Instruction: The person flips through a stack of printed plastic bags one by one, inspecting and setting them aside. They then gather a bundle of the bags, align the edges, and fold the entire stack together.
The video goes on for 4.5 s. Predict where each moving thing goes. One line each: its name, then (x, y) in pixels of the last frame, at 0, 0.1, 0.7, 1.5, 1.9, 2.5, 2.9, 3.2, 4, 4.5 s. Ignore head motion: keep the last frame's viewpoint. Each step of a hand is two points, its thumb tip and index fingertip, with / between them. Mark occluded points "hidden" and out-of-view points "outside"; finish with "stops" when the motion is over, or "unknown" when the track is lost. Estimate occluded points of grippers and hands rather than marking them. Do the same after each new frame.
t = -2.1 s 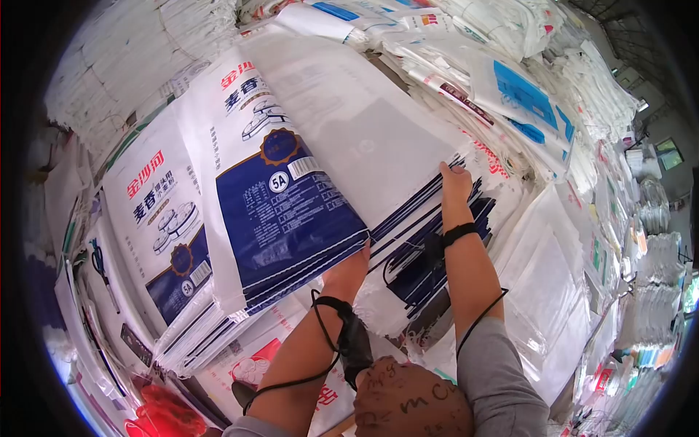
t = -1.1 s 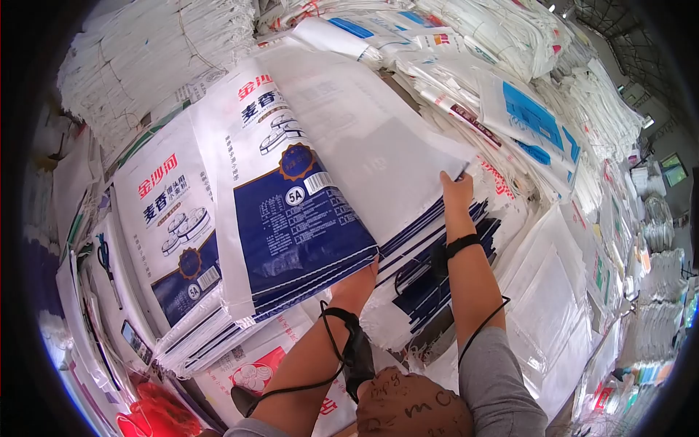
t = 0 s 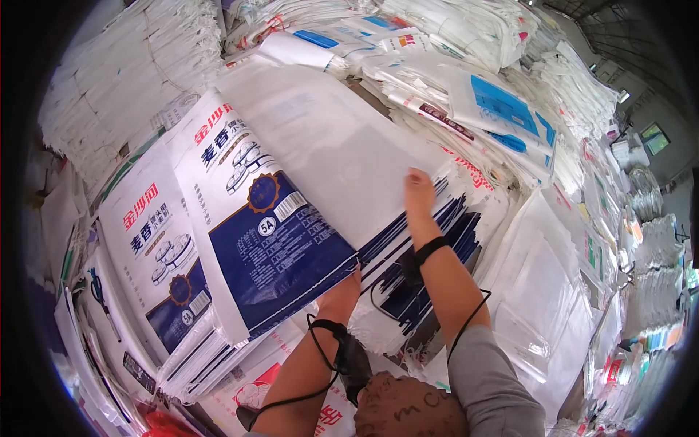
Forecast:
white and navy printed bag: (339, 153) (339, 153) (336, 154) (292, 134) (235, 207) (256, 207) (258, 207) (257, 210) (258, 210) (249, 284)
white and navy printed bag: hidden hidden hidden (365, 162) (365, 162) (339, 154) (334, 156) (333, 155) (333, 156) (247, 169)
left hand: (357, 267)/(342, 255) (356, 266)/(341, 254) (358, 267)/(345, 260) (358, 268)/(347, 257) (358, 272)/(348, 263) (354, 266)/(344, 256) (356, 266)/(345, 258) (358, 266)/(345, 255) (358, 267)/(345, 255) (361, 286)/(356, 275)
right hand: (403, 179)/(405, 175) (423, 181)/(428, 178) (428, 178)/(434, 183) (315, 194)/(318, 195) (280, 324)/(280, 322) (425, 179)/(438, 183) (427, 178)/(439, 181) (428, 176)/(433, 180) (431, 172)/(437, 174) (249, 241)/(254, 239)

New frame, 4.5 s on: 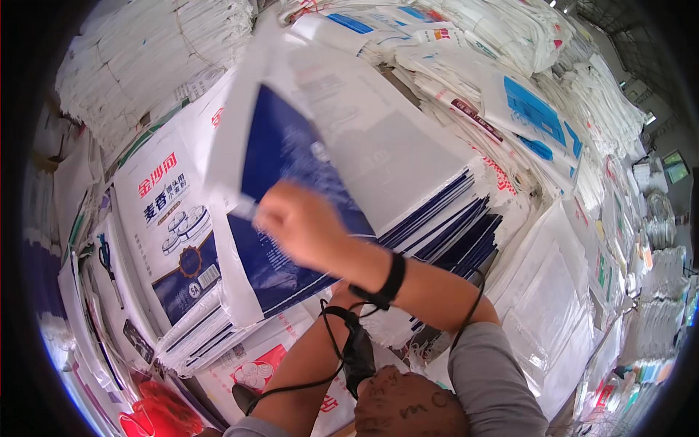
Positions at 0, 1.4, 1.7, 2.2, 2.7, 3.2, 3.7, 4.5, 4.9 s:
white and navy printed bag: (278, 142) (282, 187) (281, 187) (279, 189) (296, 187) (293, 190) (295, 201) (292, 192) (285, 194)
white and navy printed bag: (382, 142) (368, 142) (369, 136) (370, 131) (360, 128) (361, 133) (515, 210) (547, 328) (532, 295)
left hand: (376, 275)/(372, 264) (374, 259)/(362, 245) (380, 258)/(363, 244) (384, 258)/(360, 240) (368, 262)/(357, 246) (360, 254)/(344, 265) (364, 258)/(347, 262) (362, 255)/(345, 254) (365, 254)/(347, 249)
right hand: (269, 219)/(275, 217) (443, 169)/(451, 175) (435, 168)/(439, 177) (416, 181)/(418, 182) (369, 222)/(383, 205) (443, 174)/(441, 191) (590, 319)/(588, 320) (516, 425)/(517, 430) (525, 429)/(528, 433)

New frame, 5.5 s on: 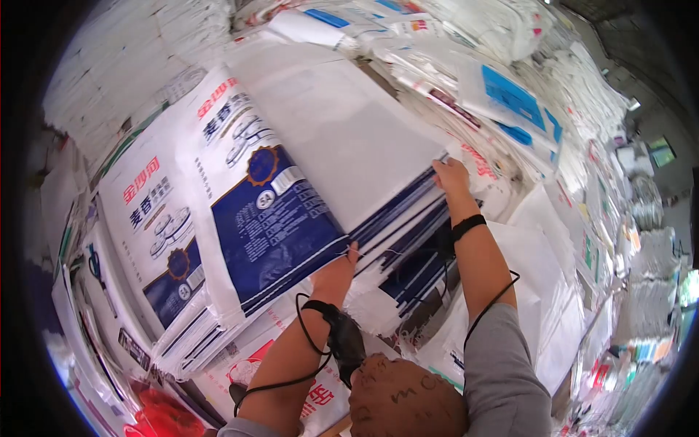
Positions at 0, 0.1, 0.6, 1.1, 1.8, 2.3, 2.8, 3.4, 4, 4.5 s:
white and navy printed bag: (258, 186) (258, 184) (260, 183) (257, 181) (257, 183) (255, 183) (243, 197) hidden hidden hidden
white and navy printed bag: (339, 137) (336, 135) (334, 135) (329, 113) (329, 110) (333, 116) (254, 119) (231, 195) (241, 193) (245, 194)
white and navy printed bag: hidden hidden hidden hidden hidden hidden (333, 122) (333, 122) (318, 129) (310, 131)
left hand: (354, 247)/(335, 242) (354, 244)/(335, 241) (355, 247)/(341, 239) (357, 247)/(341, 239) (358, 249)/(347, 239) (358, 251)/(349, 242) (363, 254)/(352, 239) (361, 253)/(347, 237) (358, 249)/(344, 237) (361, 256)/(349, 241)
right hand: (435, 165)/(441, 167) (428, 162)/(436, 168) (422, 154)/(432, 156) (423, 144)/(417, 151) (430, 150)/(426, 147) (424, 155)/(425, 156) (289, 204)/(277, 185) (270, 301)/(252, 293) (410, 173)/(424, 160) (395, 175)/(408, 157)

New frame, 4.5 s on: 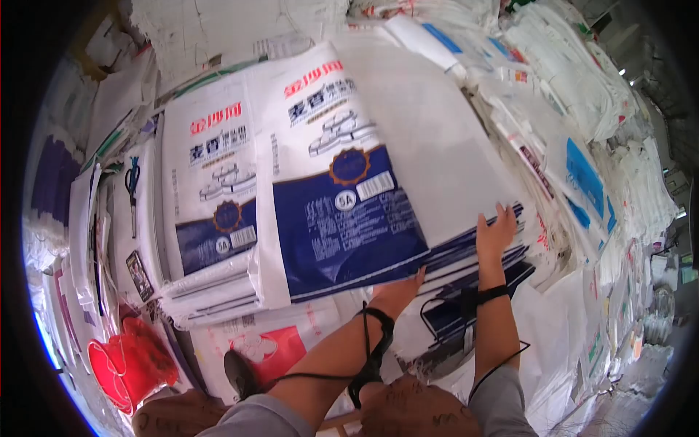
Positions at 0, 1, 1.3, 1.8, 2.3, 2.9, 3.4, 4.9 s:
white and navy printed bag: (339, 180) hidden hidden (339, 192) (345, 181) (356, 189) (357, 187) (344, 178)
white and navy printed bag: (426, 147) (338, 191) (338, 192) (439, 131) (462, 144) (510, 263) (483, 393) (538, 352)
right hand: (480, 217)/(496, 205) (358, 288)/(353, 275) (355, 283)/(351, 275) (481, 193)/(472, 192) (482, 212)/(480, 217) (547, 407)/(540, 408) outside (503, 210)/(508, 215)

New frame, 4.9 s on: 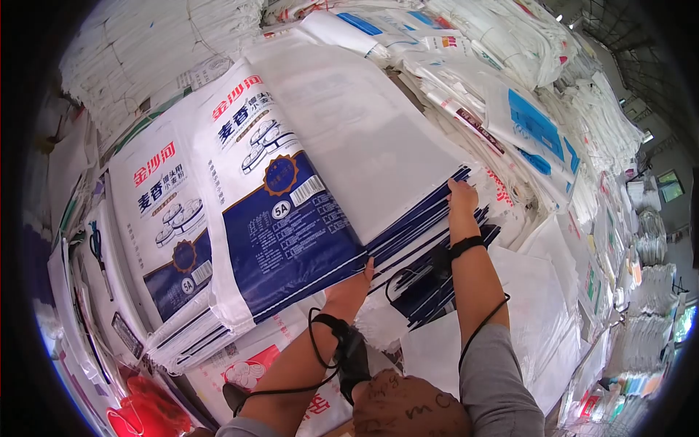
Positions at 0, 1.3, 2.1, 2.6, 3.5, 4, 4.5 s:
white and navy printed bag: (360, 142) (245, 193) (259, 197) (259, 199) (255, 200) (262, 199) (264, 199)
white and navy printed bag: hidden (353, 131) (355, 141) (359, 140) (465, 315) (515, 326) (515, 326)
left hand: (371, 262)/(356, 251) (377, 278)/(367, 261) (367, 257)/(354, 247) stops
right hand: (449, 178)/(456, 182) (268, 306)/(251, 298) (449, 182)/(452, 187) (425, 178)/(430, 187) (515, 427)/(523, 422) (521, 308)/(528, 293) (446, 183)/(446, 196)

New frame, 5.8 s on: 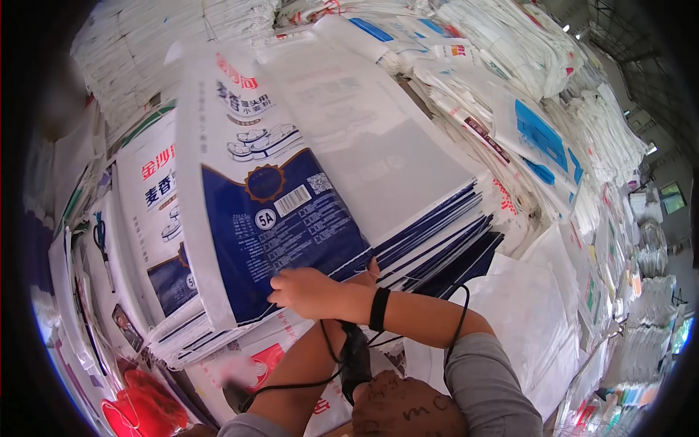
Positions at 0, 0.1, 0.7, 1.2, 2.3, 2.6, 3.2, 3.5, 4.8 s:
white and navy printed bag: (371, 142) (371, 142) (372, 145) (371, 143) (270, 196) stops
white and navy printed bag: hidden hidden hidden hidden (366, 141) (369, 143) (369, 145) (373, 139) (396, 158)
right hand: (284, 302)/(275, 297) (296, 272)/(288, 265) (450, 189)/(450, 198) (437, 165)/(438, 172) (396, 197)/(394, 191) (451, 201)/(448, 201) (446, 189)/(455, 193) (434, 172)/(439, 180) (469, 259)/(472, 256)

